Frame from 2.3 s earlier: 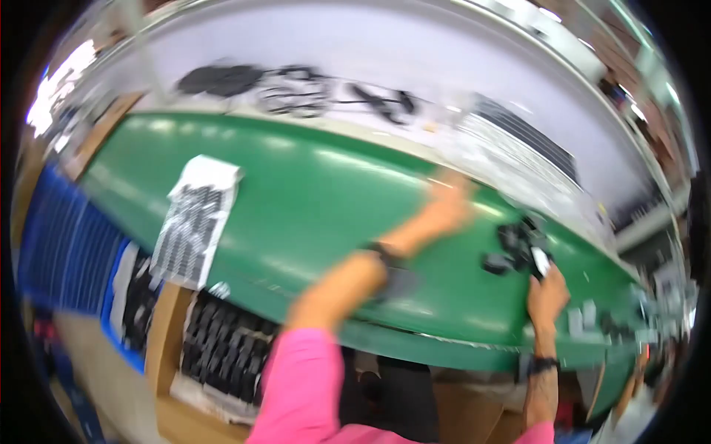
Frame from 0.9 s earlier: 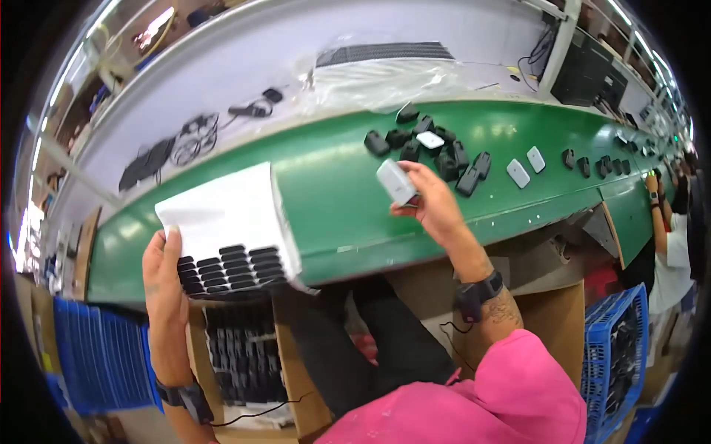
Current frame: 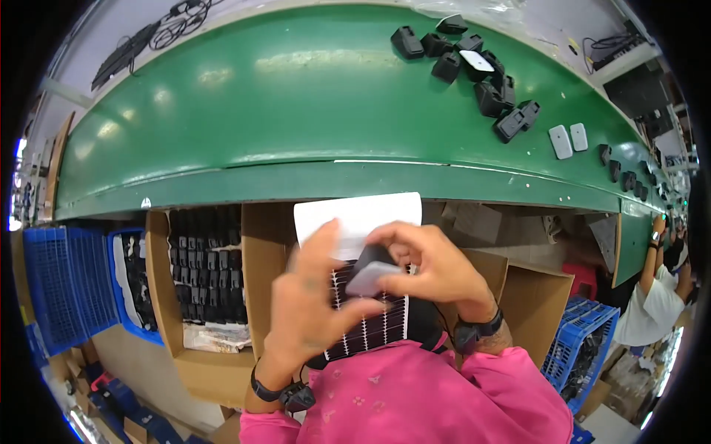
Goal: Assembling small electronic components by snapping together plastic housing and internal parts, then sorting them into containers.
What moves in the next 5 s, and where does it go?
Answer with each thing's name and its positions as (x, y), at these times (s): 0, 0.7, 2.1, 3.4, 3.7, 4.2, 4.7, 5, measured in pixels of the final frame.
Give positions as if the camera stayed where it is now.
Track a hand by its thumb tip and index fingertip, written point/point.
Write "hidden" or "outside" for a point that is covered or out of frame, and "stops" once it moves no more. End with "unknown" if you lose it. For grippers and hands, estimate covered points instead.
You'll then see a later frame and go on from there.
white sheet of black adhesive pads: (361, 277) (360, 272) (359, 269) (359, 269) (359, 269) (359, 269) (370, 274) (382, 281)
black charger dock with grey base: (373, 273) (343, 284) (362, 320) (361, 324) (358, 319) (354, 311) (342, 332) (354, 360)
black adhesive pad strip: hidden (371, 246) (359, 315) (359, 316) (357, 313) (354, 293) (342, 318) (352, 346)
left hand: (355, 281)/(331, 231) (359, 291)/(350, 256) (372, 327)/(366, 292) (350, 328)/(369, 296) (351, 327)/(365, 291) (334, 291)/(361, 282) (362, 327)/(356, 306) (377, 354)/(368, 336)
right hand: (385, 285)/(372, 246) (381, 254)/(389, 244) (378, 312)/(385, 308) (374, 311)/(382, 307) (373, 308)/(383, 307) (394, 285)/(402, 278) (400, 282)/(405, 264) (417, 288)/(421, 270)

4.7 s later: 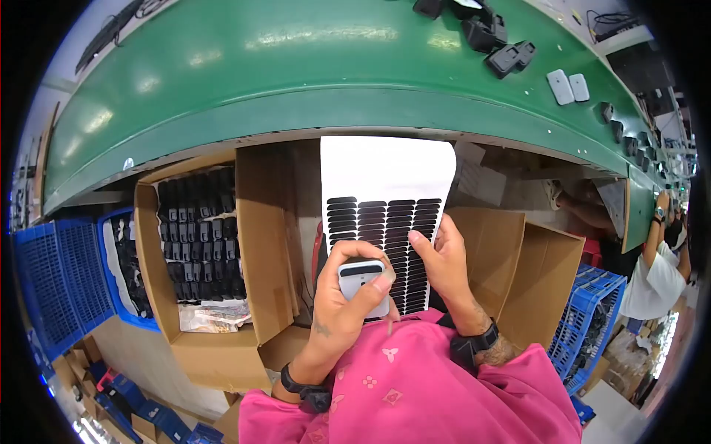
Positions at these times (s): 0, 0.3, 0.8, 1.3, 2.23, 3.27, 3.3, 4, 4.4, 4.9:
white sheet of black adhesive pads: (383, 225) (399, 230) (391, 241) (390, 228) (393, 199) (369, 209) (370, 211) (381, 209) stops
black charger dock with grey base: (362, 286) (379, 320) (359, 323) (403, 308) (399, 277) (314, 276) (307, 270) (318, 255) (329, 252) (341, 239)
black adhesive pad strip: (361, 270) (378, 301) (354, 308) (398, 284) (400, 255) (304, 263) (296, 258) (302, 241) (302, 260) (330, 273)
left hand: (386, 279)/(377, 255) (408, 309)/(395, 289) (390, 312)/(376, 293) (441, 335)/(412, 248) (372, 245)/(408, 234) (311, 261)/(327, 232) (294, 257)/(313, 224) (252, 237)/(321, 219) (333, 262)/(324, 218) (313, 246)/(327, 205)
right hand: (417, 233)/(421, 214) (438, 237)/(442, 217) (439, 243)/(440, 220) (438, 252)/(437, 242) (430, 278)/(445, 224) (376, 232)/(369, 209) (369, 229)/(362, 204) (363, 215)/(364, 200) (360, 225)/(362, 216) (378, 228)/(410, 204)

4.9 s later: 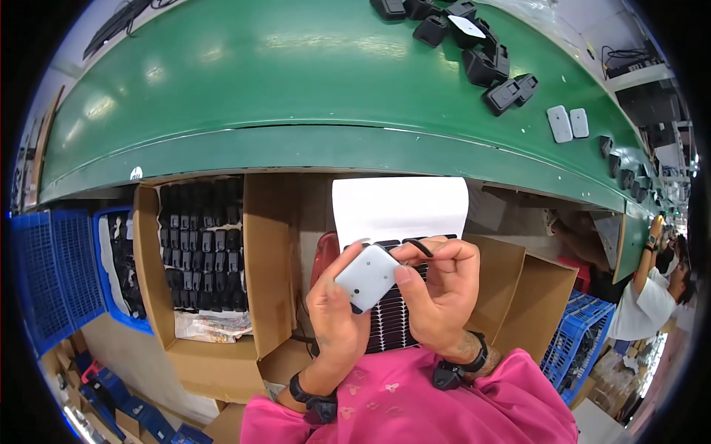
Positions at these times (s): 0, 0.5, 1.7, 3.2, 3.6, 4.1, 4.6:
black charger dock with grey base: (368, 277) (396, 310) (400, 276) (412, 304) (411, 304) (412, 299) (388, 283)
black adhesive pad strip: (418, 245) (415, 264) (425, 269) (415, 300) (412, 302) (411, 302) (386, 279)
left hand: (343, 285)/(352, 239) (400, 324)/(402, 268) (406, 293)/(392, 247) (430, 323)/(411, 267) (427, 326)/(408, 270) (426, 321)/(405, 272) (404, 309)/(381, 255)
right hand: (404, 270)/(436, 251) (428, 266)/(434, 257) (455, 270)/(455, 267) (434, 297)/(441, 291) (427, 298)/(437, 294) (425, 295)/(439, 289) (434, 265)/(457, 281)

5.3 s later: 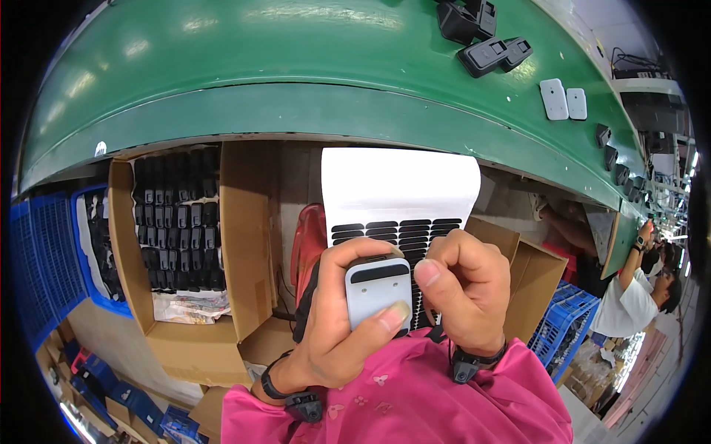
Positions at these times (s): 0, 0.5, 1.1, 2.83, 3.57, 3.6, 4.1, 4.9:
white sheet of black adhesive pads: (397, 233) (397, 233) (397, 233) (397, 233) (418, 240) (419, 238) (407, 231) (407, 231)
black charger dock with grey base: (379, 295) (382, 270) (198, 300) (235, 301) stops
black charger dock with grey base: (483, 57) (483, 57) (483, 57) (495, 39) (414, 63) (413, 63) (478, 117) (422, 283)
black adhesive pad strip: (380, 273) (390, 255) hidden hidden hidden hidden hidden hidden
left hand: (396, 313)/(382, 243) (400, 269)/(397, 238) (212, 292)/(203, 289) (275, 263)/(271, 256) (382, 148)/(343, 132) (379, 148)/(342, 132) (401, 219)/(332, 166) (236, 178)/(239, 181)
right hand: (418, 266)/(433, 282) (422, 248)/(421, 269) (553, 187)/(546, 195) (477, 42)/(516, 21) (433, 83)/(448, 61) (430, 86)/(446, 61) (492, 115)/(500, 108) (446, 285)/(451, 258)

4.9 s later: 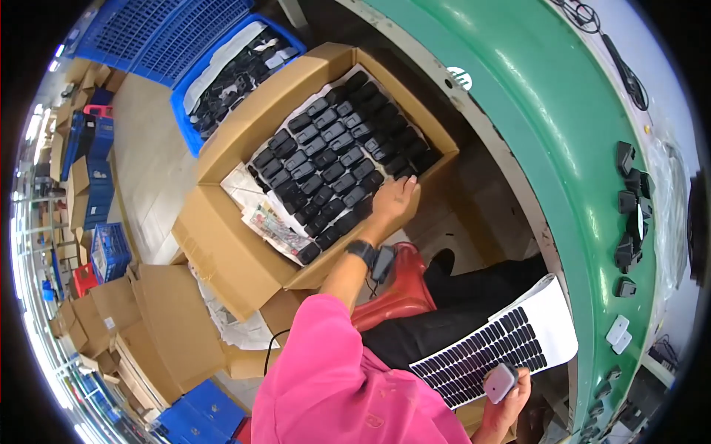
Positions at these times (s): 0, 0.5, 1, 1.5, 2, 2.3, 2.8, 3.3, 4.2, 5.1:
white sheet of black adhesive pads: (502, 347) (502, 347) (502, 347) (502, 347) (502, 347) (502, 347) (502, 347) (493, 337) (531, 350) (531, 350)
black charger dock with grey base: (501, 383) (503, 384) (504, 385) (503, 384) (501, 380) (497, 382) (457, 373) (502, 344) (509, 367) (505, 389)
black adhesive pad strip: hidden hidden hidden hidden hidden hidden hidden (533, 349) (555, 379) (539, 398)
left hand: (418, 183)/(411, 184) (386, 215)/(373, 215) (355, 233)/(342, 239) (309, 251)/(305, 250) (319, 257)/(309, 247) (317, 253)/(305, 248) (485, 397)/(506, 355) (511, 320)/(530, 329) (523, 392)/(530, 353) (531, 402)/(540, 377)
right hand: (518, 393)/(515, 381) (520, 391)/(516, 378) (519, 391)/(515, 378) (515, 391)/(513, 377) (514, 389)/(512, 376) (512, 393)/(509, 379) (497, 380)/(486, 354) (521, 360)/(542, 356) (524, 392)/(549, 391) (543, 406)/(542, 403)

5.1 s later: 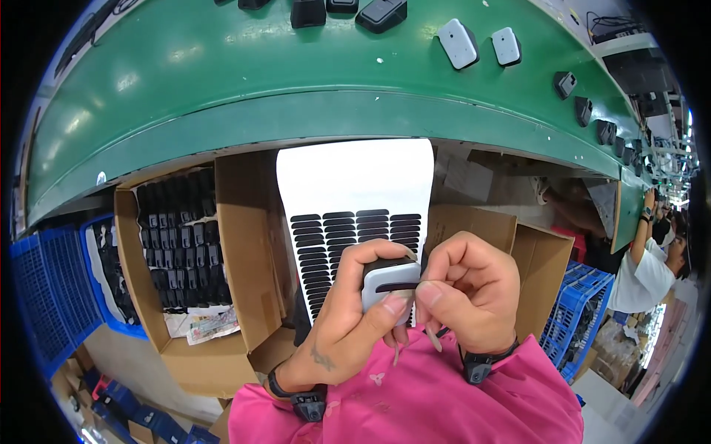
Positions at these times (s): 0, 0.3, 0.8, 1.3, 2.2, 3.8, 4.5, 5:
black charger dock with grey base: (390, 289) (391, 291) (388, 292) (392, 293) (390, 296) (363, 316) (345, 290) (312, 291)
black adhesive pad strip: (397, 286) (396, 288) (389, 287) (391, 289) (391, 291) (338, 314) hidden hidden
cluster of black charger docks: outside outside outside outside outside outside (285, 1) (440, 10)
left hand: (402, 295)/(395, 246) (403, 302)/(401, 254) (397, 302)/(398, 258) (401, 302)/(399, 259) (380, 309)/(394, 257) (362, 312)/(360, 237) (319, 280)/(326, 244) (297, 288)/(306, 254)
right hand: (427, 286)/(430, 278) (425, 288)/(432, 280) (420, 288)/(427, 280) (420, 291)/(426, 281) (415, 292)/(425, 283) (390, 318)/(397, 293) (192, 19)/outside outside

